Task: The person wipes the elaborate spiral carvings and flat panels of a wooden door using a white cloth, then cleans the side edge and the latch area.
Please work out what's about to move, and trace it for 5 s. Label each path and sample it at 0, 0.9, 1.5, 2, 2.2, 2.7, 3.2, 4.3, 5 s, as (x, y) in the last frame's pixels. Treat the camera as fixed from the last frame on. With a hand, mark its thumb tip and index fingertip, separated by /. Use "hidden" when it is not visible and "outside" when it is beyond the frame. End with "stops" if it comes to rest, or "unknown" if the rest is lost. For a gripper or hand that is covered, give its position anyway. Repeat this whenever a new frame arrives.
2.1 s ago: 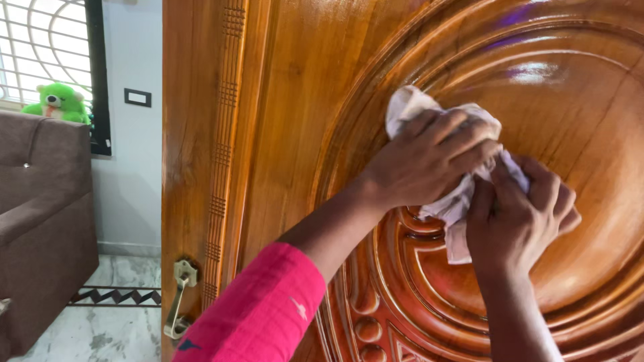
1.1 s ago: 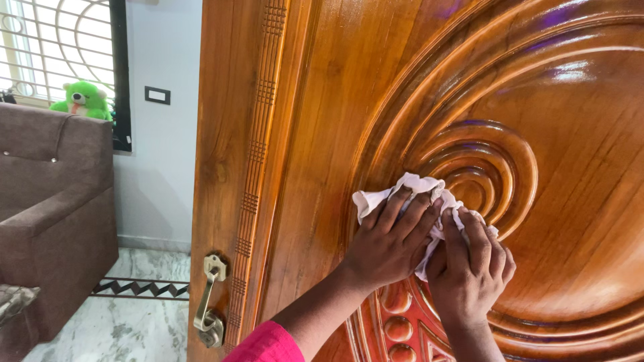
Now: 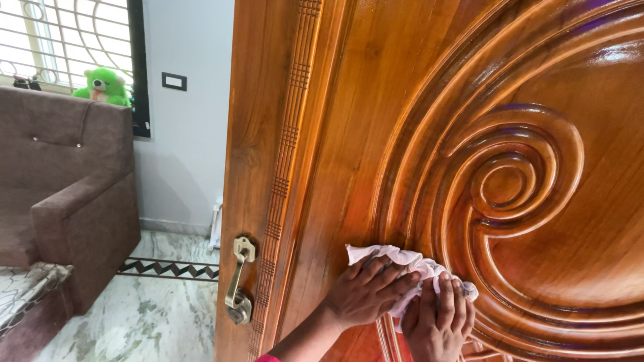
white cloth: (413, 274) (431, 113) (402, 180) (377, 180) (354, 146) (360, 148) (359, 149) (331, 102) (313, 145)
carved wooden door: (441, 176) (412, 163) (413, 154) (411, 150) (407, 144) (404, 145) (392, 147) (357, 139) (363, 135)
left hand: (404, 300)/(415, 272) (434, 133)/(442, 97) (404, 202)/(410, 173) (365, 200)/(360, 164) (341, 165)/(334, 121) (354, 173)/(349, 135) (351, 173)/(349, 138) (315, 124)/(322, 88) (297, 167)/(299, 134)
right hand: (419, 294)/(430, 275) (448, 144)/(445, 122) (412, 209)/(414, 189) (401, 201)/(390, 182) (383, 161)/(377, 132) (378, 172)/(377, 135) (373, 174)/(380, 143) (325, 127)/(338, 97) (307, 170)/(319, 147)

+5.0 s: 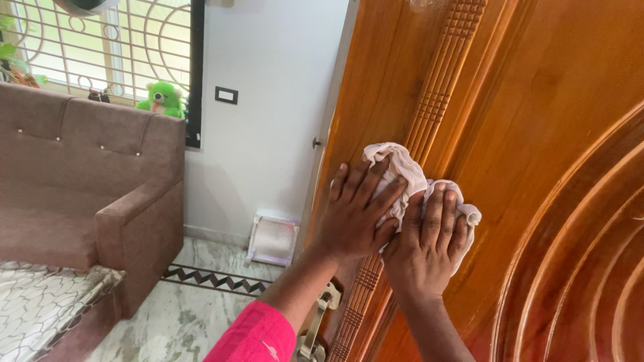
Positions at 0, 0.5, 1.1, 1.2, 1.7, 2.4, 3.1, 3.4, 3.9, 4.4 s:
white cloth: (417, 191) (416, 193) (413, 197) (412, 196) (403, 201) (348, 247) (328, 278) (318, 285) (312, 304) (312, 324)
carved wooden door: (488, 186) (489, 187) (495, 181) (491, 179) (463, 164) (442, 179) (439, 181) (434, 190) (442, 199) (448, 216)
left hand: (397, 217)/(401, 177) (397, 217)/(400, 179) (395, 223)/(393, 182) (394, 222)/(392, 182) (378, 219)/(385, 191) (325, 267)/(327, 244) (300, 292)/(307, 275) (301, 293)/(302, 274) (309, 306)/(303, 293) (304, 333)/(302, 317)
right hand: (404, 218)/(421, 192) (403, 219)/(419, 195) (402, 224)/(414, 197) (403, 224)/(415, 196) (403, 236)/(418, 204) (348, 268)/(354, 247) (319, 302)/(335, 283) (328, 305)/(330, 285) (322, 324)/(326, 310) (319, 349)/(325, 333)

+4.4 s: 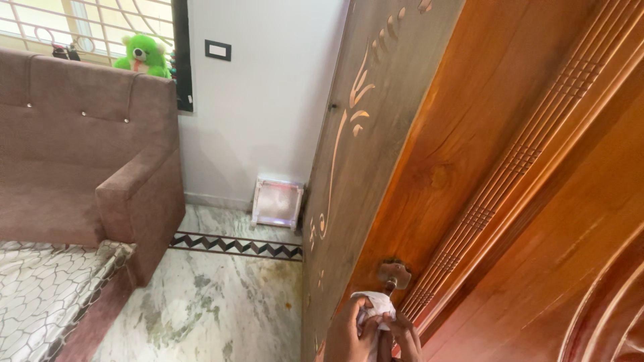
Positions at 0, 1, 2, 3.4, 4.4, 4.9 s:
white cloth: (377, 307) (366, 320) (370, 315) (367, 316) (373, 317) (369, 323)
carved wooden door: (518, 196) (501, 215) (489, 249) (479, 246) (510, 216) (516, 206)
left hand: (376, 317)/(370, 302) (371, 331)/(363, 312) (373, 301)/(367, 286) (372, 294)/(369, 286) (373, 309)/(374, 293) (363, 332)/(363, 317)
right hand: (383, 328)/(389, 314) (376, 340)/(379, 325) (383, 306)/(383, 297) (384, 297)/(383, 294) (385, 309)/(386, 300) (372, 332)/(375, 324)

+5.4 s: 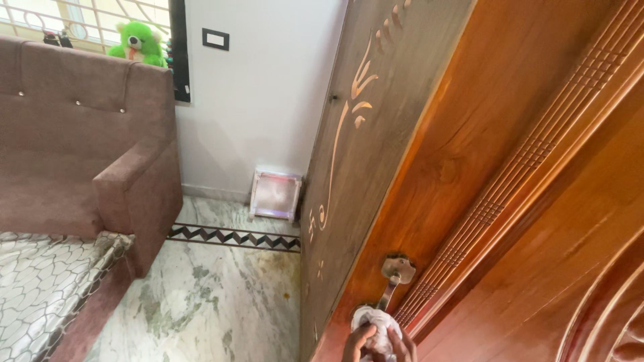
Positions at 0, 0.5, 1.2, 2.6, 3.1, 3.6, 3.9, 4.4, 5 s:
white cloth: (375, 327) (427, 258) (408, 280) (379, 314) (382, 315) (390, 305) (394, 303) (392, 294) (390, 297)
carved wooden door: (521, 196) (520, 189) (507, 196) (502, 213) (506, 210) (501, 212) stops
left hand: (385, 338)/(386, 317) (383, 309)/(385, 303) (378, 296)/(387, 310) (358, 279)/(390, 293) (361, 279)/(387, 292) (366, 285)/(389, 290) (364, 283)/(387, 291) (367, 288)/(384, 297) (369, 288)/(382, 302)
right hand: (381, 332)/(389, 313) (418, 274)/(424, 254) (405, 296)/(410, 276) (367, 314)/(376, 303) (374, 319)/(380, 305) (383, 296)/(390, 290) (386, 298)/(392, 291) (385, 287)/(389, 282) (381, 290)/(386, 283)

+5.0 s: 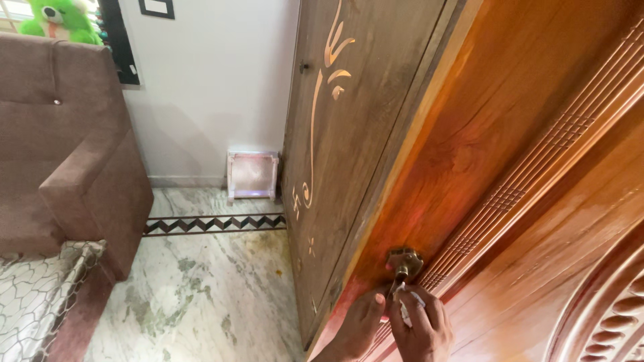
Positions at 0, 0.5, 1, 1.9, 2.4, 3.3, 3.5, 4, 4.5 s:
white cloth: (408, 307) (403, 332) (428, 222) (407, 254) (414, 178) (447, 186) (447, 179) (538, 29) (536, 62)
carved wooden door: (523, 196) (530, 201) (542, 204) (536, 217) (537, 221) (546, 233) (550, 231) (542, 206) (558, 207)
left hand: (380, 295)/(393, 304) (394, 346)/(395, 325) (402, 255)/(414, 227) (399, 285)/(403, 256) (439, 215)/(455, 176) (443, 221)/(450, 185) (449, 215)/(457, 175) (537, 81)/(557, 13) (516, 122)/(541, 59)
right hand: (395, 298)/(401, 292) (407, 341)/(408, 321) (438, 248)/(435, 236) (416, 283)/(421, 261) (445, 212)/(464, 177) (450, 218)/(477, 189) (453, 214)/(482, 183) (544, 77)/(589, 18) (559, 104)/(581, 49)

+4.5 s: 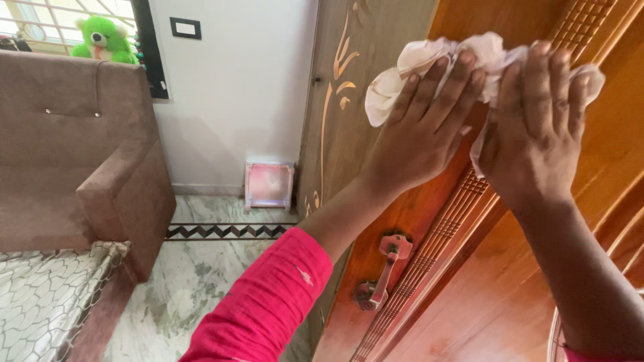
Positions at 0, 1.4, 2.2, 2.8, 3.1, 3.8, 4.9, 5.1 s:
white cloth: (481, 75) (524, 114) (581, 52) (564, 114) outside outside (635, 188) (638, 192)
carved wooden door: (503, 191) (578, 185) (595, 177) (591, 178) (610, 174) stops
left hand: (469, 123)/(480, 74) (537, 163)/(533, 146) (566, 104)/(625, 45) (573, 172)/(603, 118) outside outside (570, 87)/(586, 59) (618, 108)/outside
right hand: (503, 108)/(516, 66) (533, 161)/(550, 131) (593, 107)/(612, 59) (571, 169)/(602, 128) outside outside outside outside

